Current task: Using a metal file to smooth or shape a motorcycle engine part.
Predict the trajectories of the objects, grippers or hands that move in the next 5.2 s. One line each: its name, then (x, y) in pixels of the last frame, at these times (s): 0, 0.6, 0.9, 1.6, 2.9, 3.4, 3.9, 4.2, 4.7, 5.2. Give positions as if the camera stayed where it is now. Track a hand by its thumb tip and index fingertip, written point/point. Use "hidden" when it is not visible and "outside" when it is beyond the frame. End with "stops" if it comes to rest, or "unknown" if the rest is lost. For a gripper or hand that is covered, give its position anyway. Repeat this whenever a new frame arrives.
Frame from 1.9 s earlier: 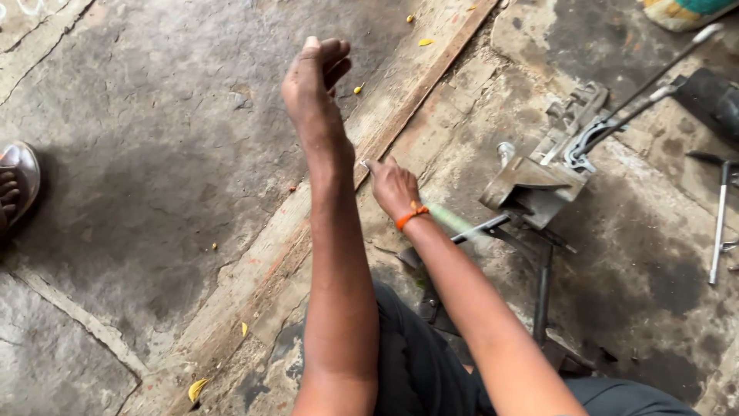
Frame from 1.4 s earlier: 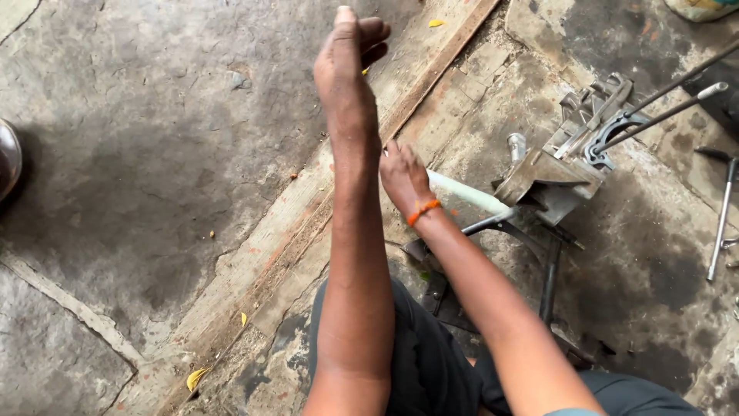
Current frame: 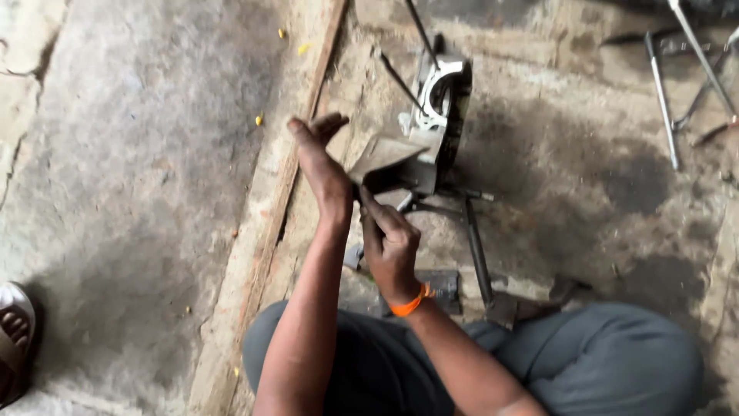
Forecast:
green hacksaw blade: hidden (451, 238) (468, 232) (409, 248) hidden hidden hidden hidden hidden (390, 262)
metal engine crankcase with studs and stand: (421, 136) (412, 134) (408, 137) (405, 144) (416, 142) (418, 144) (417, 147) (421, 148) (418, 147) (416, 145)
left hand: (292, 128)/(340, 117) (277, 134)/(333, 114) (270, 144)/(331, 114) (273, 137)/(337, 112) (299, 117)/(352, 120) stops
right hand: (370, 208)/(366, 184) (375, 182)/(369, 161) (383, 173)/(376, 156) (362, 214)/(355, 200) (372, 221)/(371, 200) (371, 221)/(369, 200) (368, 223)/(367, 200) (371, 219)/(368, 196) (367, 226)/(363, 204) (360, 230)/(358, 213)

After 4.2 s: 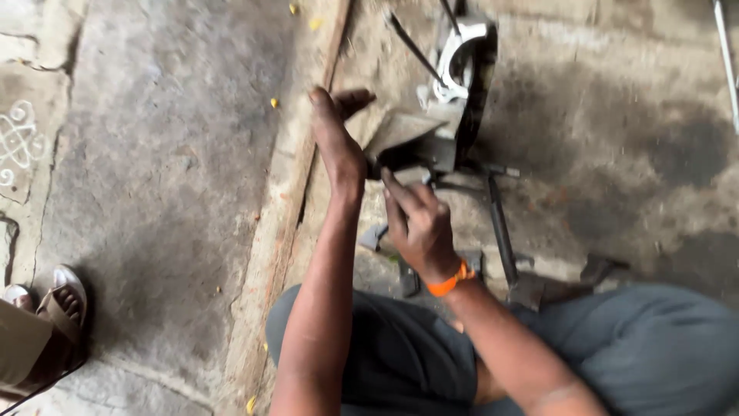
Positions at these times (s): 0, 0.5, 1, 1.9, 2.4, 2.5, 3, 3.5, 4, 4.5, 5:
right hand: (388, 194)/(383, 170) (385, 202)/(378, 178) (378, 206)/(374, 188) (384, 195)/(377, 173) (383, 194)/(378, 175) (383, 193)/(378, 174) (386, 196)/(381, 178) (387, 195)/(381, 173) (387, 196)/(379, 177) (392, 197)/(383, 179) (381, 201)/(370, 182)

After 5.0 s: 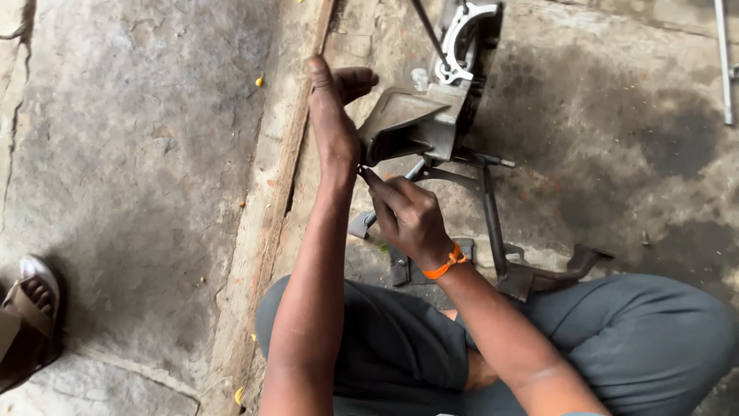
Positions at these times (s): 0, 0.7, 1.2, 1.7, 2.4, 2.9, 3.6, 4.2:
green hacksaw blade: hidden (407, 280) (397, 282) (406, 283) (403, 282) (389, 279) (385, 272) (389, 279)
left hand: (308, 71)/(368, 78) (313, 67)/(369, 76) (316, 66)/(370, 77) (314, 69)/(368, 80) (318, 71)/(368, 82) (315, 70)/(369, 79) (346, 72)/(380, 89) (351, 72)/(381, 90)
right hand: (377, 190)/(367, 170) (380, 191)/(378, 176) (382, 183)/(376, 170) (385, 179)/(377, 172) (388, 180)/(383, 171) (387, 192)/(380, 195) (382, 186)/(372, 196) (383, 189)/(372, 196)

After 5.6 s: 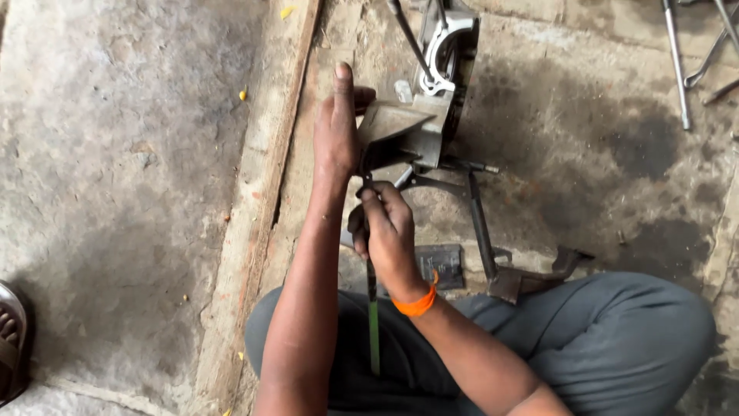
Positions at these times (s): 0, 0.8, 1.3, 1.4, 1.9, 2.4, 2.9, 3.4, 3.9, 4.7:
green hacksaw blade: (372, 275) (380, 271) (391, 270) (392, 266) (382, 281) (444, 255) (403, 277) (378, 282) stops
left hand: (334, 68)/(368, 88) (334, 72)/(367, 88) (338, 66)/(368, 85) (339, 66)/(369, 87) (397, 96)/(373, 106) (374, 117)/(372, 116) (366, 112)/(357, 110) (321, 117)/(352, 104) stops
right hand: (366, 191)/(357, 197) (368, 187)/(356, 188) (381, 184)/(373, 188) (381, 179)/(373, 187) (361, 193)/(353, 201) (389, 201)/(389, 180) (377, 194)/(374, 174) (373, 195)/(371, 181) (368, 200)/(369, 191) (367, 198)/(367, 189)

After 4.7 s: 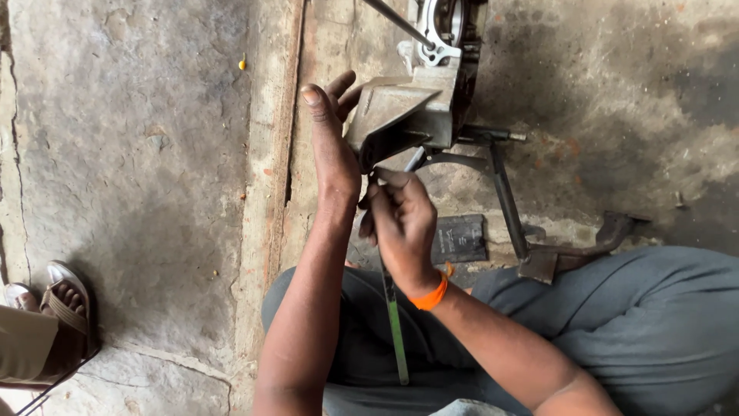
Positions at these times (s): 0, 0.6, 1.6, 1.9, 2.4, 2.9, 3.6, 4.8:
green hacksaw blade: (388, 278) (392, 280) (404, 282) (410, 279) hidden hidden hidden hidden
right hand: (374, 188)/(373, 177) (375, 190)/(376, 181) (373, 201)/(372, 186) (382, 195)/(375, 193) (383, 185)/(378, 170) (376, 192)/(375, 180) stops

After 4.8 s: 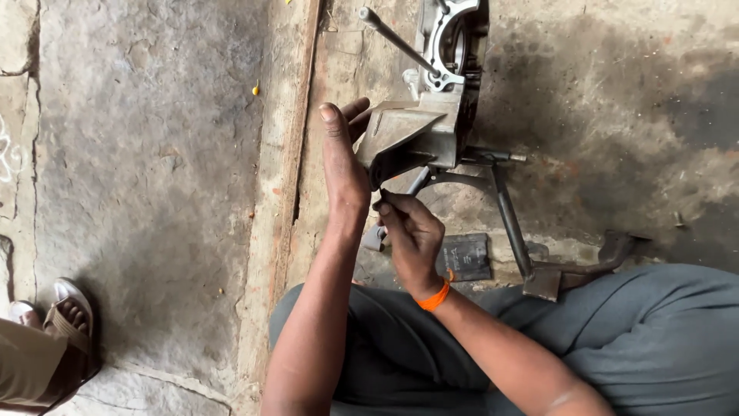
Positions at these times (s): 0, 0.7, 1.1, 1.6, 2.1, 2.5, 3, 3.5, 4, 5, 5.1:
green hacksaw blade: hidden hidden hidden (423, 281) (433, 285) (442, 287) (444, 284) hidden hidden hidden hidden
left hand: (322, 114)/(363, 103) (318, 119)/(362, 108) (317, 116)/(362, 102) (324, 117)/(363, 105) (324, 114)/(361, 102) (328, 114)/(362, 101) (333, 112)/(368, 100) (340, 110)/(371, 96) stops
right hand: (384, 209)/(383, 197) (385, 207)/(381, 195) (387, 212)/(383, 201) (393, 194)/(389, 181) (434, 168)/(435, 149) (393, 189)/(392, 168) (392, 195)/(391, 183) (397, 184)/(395, 173) (391, 190)/(390, 176) (395, 183)/(392, 173) (394, 174)/(392, 164)

